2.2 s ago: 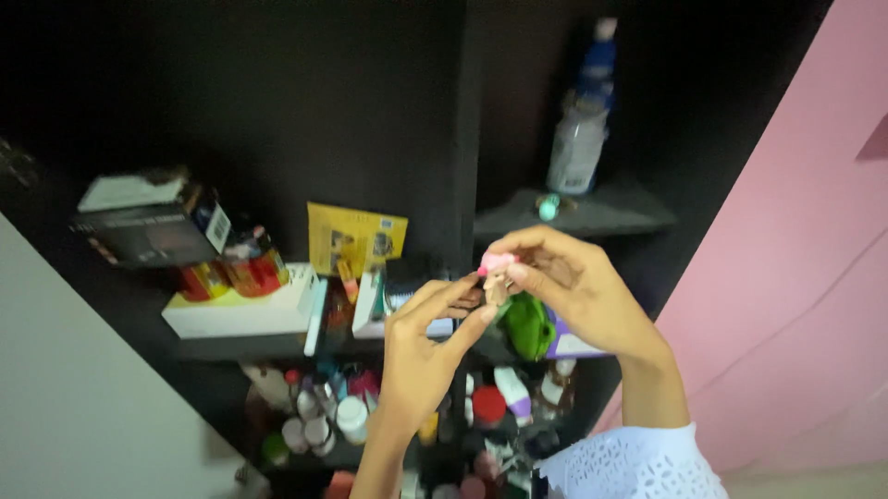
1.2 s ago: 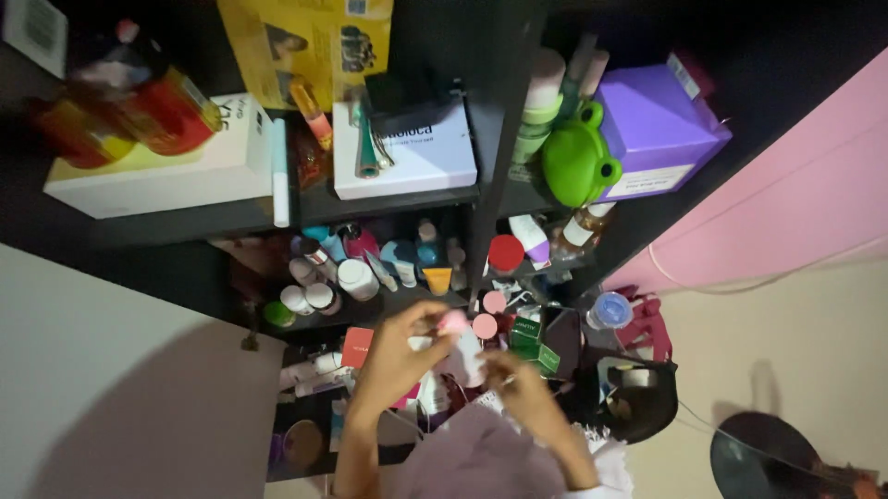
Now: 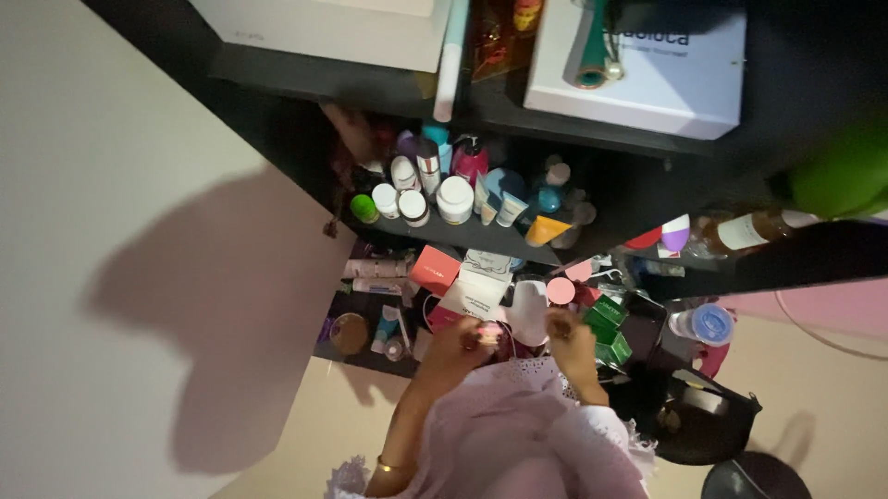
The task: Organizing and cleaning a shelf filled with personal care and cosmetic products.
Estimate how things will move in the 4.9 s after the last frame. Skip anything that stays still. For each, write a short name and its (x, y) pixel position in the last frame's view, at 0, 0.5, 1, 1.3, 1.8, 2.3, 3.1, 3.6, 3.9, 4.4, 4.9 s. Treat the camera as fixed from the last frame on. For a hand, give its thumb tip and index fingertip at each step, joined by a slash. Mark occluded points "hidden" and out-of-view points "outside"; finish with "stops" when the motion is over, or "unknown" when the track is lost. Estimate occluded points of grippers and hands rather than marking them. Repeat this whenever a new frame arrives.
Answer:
small pink-haired figurine: (488, 335) (508, 296) (507, 309) (504, 306) (518, 296) (518, 302) (585, 295) (677, 260) hidden outside outside
crumpled white tissue: hidden hidden hidden hidden hidden (596, 303) (815, 365) outside hidden outside outside
left hand: (488, 345)/(481, 342) (511, 310)/(511, 296) (509, 321)/(507, 305) (510, 318)/(502, 300) (525, 309)/(519, 290) (522, 313)/(521, 301) (585, 316)/(586, 285) (689, 284)/(697, 252) unknown
right hand: (552, 327)/(547, 313) (565, 305)/(567, 287) (555, 292)/(559, 278) (554, 276)/(563, 270) (583, 277)/(581, 264) (581, 290)/(583, 289) (767, 365)/(777, 331) unknown

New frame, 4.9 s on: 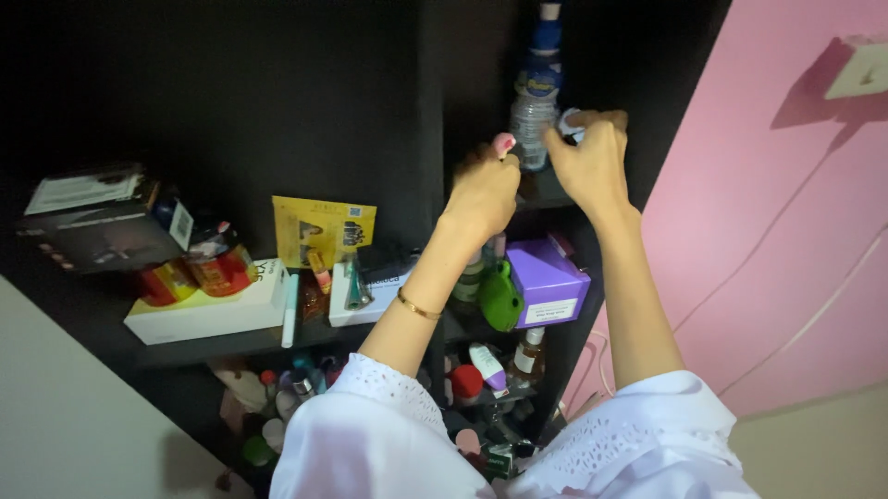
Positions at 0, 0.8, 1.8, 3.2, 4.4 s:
small pink-haired figurine: (504, 146) (514, 131) (471, 262) (411, 498) hidden
crumpled white tissue: (570, 126) (606, 114) (603, 350) hidden hidden
clear plastic bottle with blue top: (537, 94) (563, 110) (558, 315) (456, 479) (452, 474)
left hand: (501, 185)/(506, 175) (512, 167)/(516, 140) (503, 287)/(506, 294) (436, 498)/outside (440, 495)/(438, 496)
right hand: (546, 129)/(569, 121) (553, 121)/(600, 95) (545, 363)/(570, 318) outside/(473, 470) (448, 494)/(467, 453)

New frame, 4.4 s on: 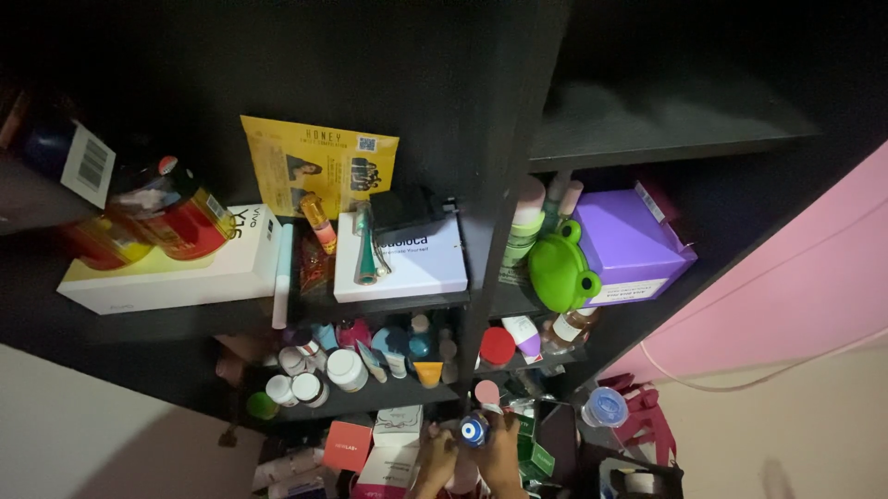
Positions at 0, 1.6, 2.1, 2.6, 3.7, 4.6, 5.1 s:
crumpled white tissue: hidden hidden hidden (611, 260) outside (575, 65) (548, 69)

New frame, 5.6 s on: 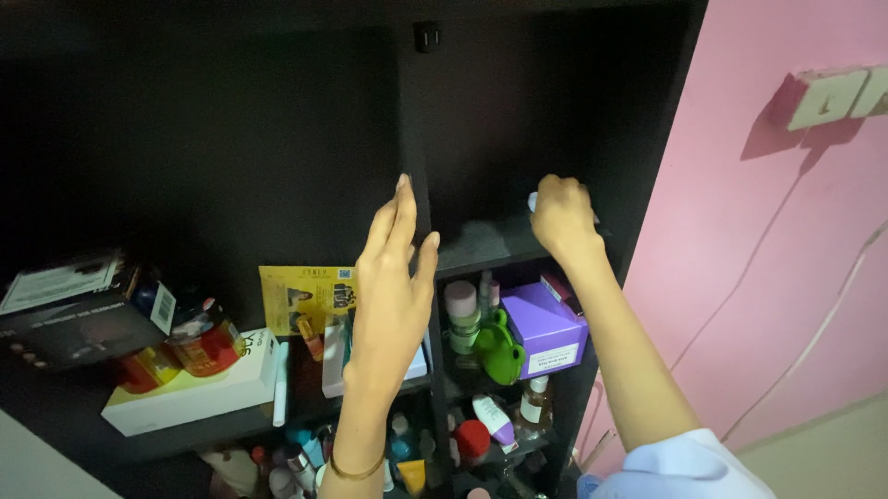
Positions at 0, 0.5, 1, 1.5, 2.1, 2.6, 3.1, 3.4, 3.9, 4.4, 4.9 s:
crumpled white tissue: (536, 202) (489, 213) (487, 223) (549, 191) (458, 193) (456, 249) (511, 216) (535, 201) (539, 210) (543, 219) (553, 368)
left hand: (434, 233)/(405, 171) (435, 232)/(406, 170) (439, 232)/(411, 170) (443, 230)/(416, 169) (448, 230)/(419, 169) (442, 232)/(414, 167) (437, 236)/(406, 173) (432, 239)/(403, 179) (432, 240)/(404, 179) (422, 244)/(396, 186) (433, 295)/(411, 244)
right hand: (542, 207)/(548, 194) (515, 225)/(509, 217) (499, 250)/(502, 233) (567, 194)/(565, 187) (485, 205)/(472, 193) (481, 269)/(459, 254) (465, 249)/(454, 243) (546, 213)/(539, 204) (462, 255)/(456, 245) (549, 235)/(551, 222) (562, 384)/(552, 365)

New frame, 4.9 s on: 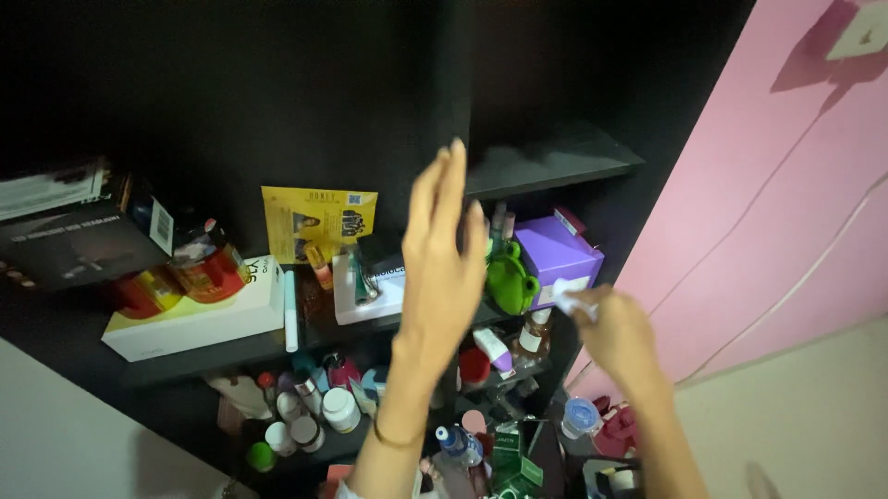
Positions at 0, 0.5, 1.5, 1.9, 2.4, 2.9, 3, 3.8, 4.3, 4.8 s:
crumpled white tissue: (570, 297) (533, 384) hidden hidden hidden (485, 430) stops
small round jar with white lid: (478, 226) (478, 226) (478, 226) (478, 226) (478, 226) (478, 226) (478, 226) (483, 232) (505, 243) (502, 293)
left hand: (474, 209)/(456, 148) (484, 346)/(478, 312) (485, 383)/(476, 352) (510, 358)/(503, 325) (514, 293)/(512, 269) (505, 263)/(485, 242) (505, 263)/(480, 241) (500, 243)/(473, 232) (523, 262)/(496, 233) (512, 323)/(492, 294)
right hand: (580, 312)/(570, 294) (549, 390)/(534, 373) (489, 389)/(479, 366) (511, 354)/(504, 330) (528, 293)/(522, 271) (520, 267)/(516, 242) (516, 265)/(511, 242) (515, 262)/(514, 233) (514, 262)/(527, 229) (505, 319)/(517, 279)

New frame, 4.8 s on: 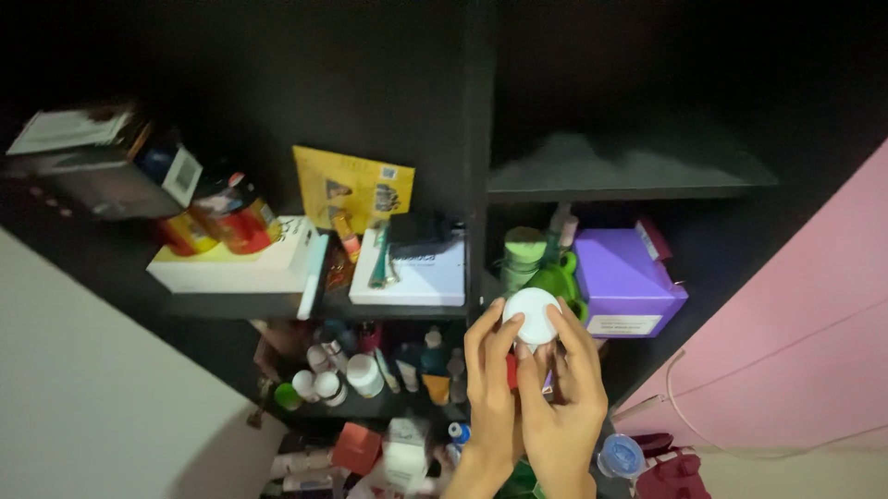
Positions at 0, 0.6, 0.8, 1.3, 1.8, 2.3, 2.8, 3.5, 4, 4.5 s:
small round jar with white lid: (531, 316) (399, 362) (355, 365) (338, 357) (360, 356) (377, 341) (384, 339) hidden hidden hidden
left hand: (534, 355)/(516, 318) (407, 394)/(372, 369) (369, 392)/(332, 370) (331, 395)/(320, 355) (340, 390)/(345, 346) (359, 364)/(366, 333) (366, 362)/(375, 330) (362, 368)/(370, 335) (357, 370)/(365, 337) (357, 379)/(365, 343)
right hand: (523, 353)/(550, 308) (392, 400)/(409, 355) (347, 397)/(364, 347) (333, 378)/(343, 336) (352, 373)/(363, 337) (370, 357)/(382, 325) (379, 350)/(396, 329) (383, 353)/(396, 347) (391, 356)/(403, 346) (370, 365)/(383, 343)

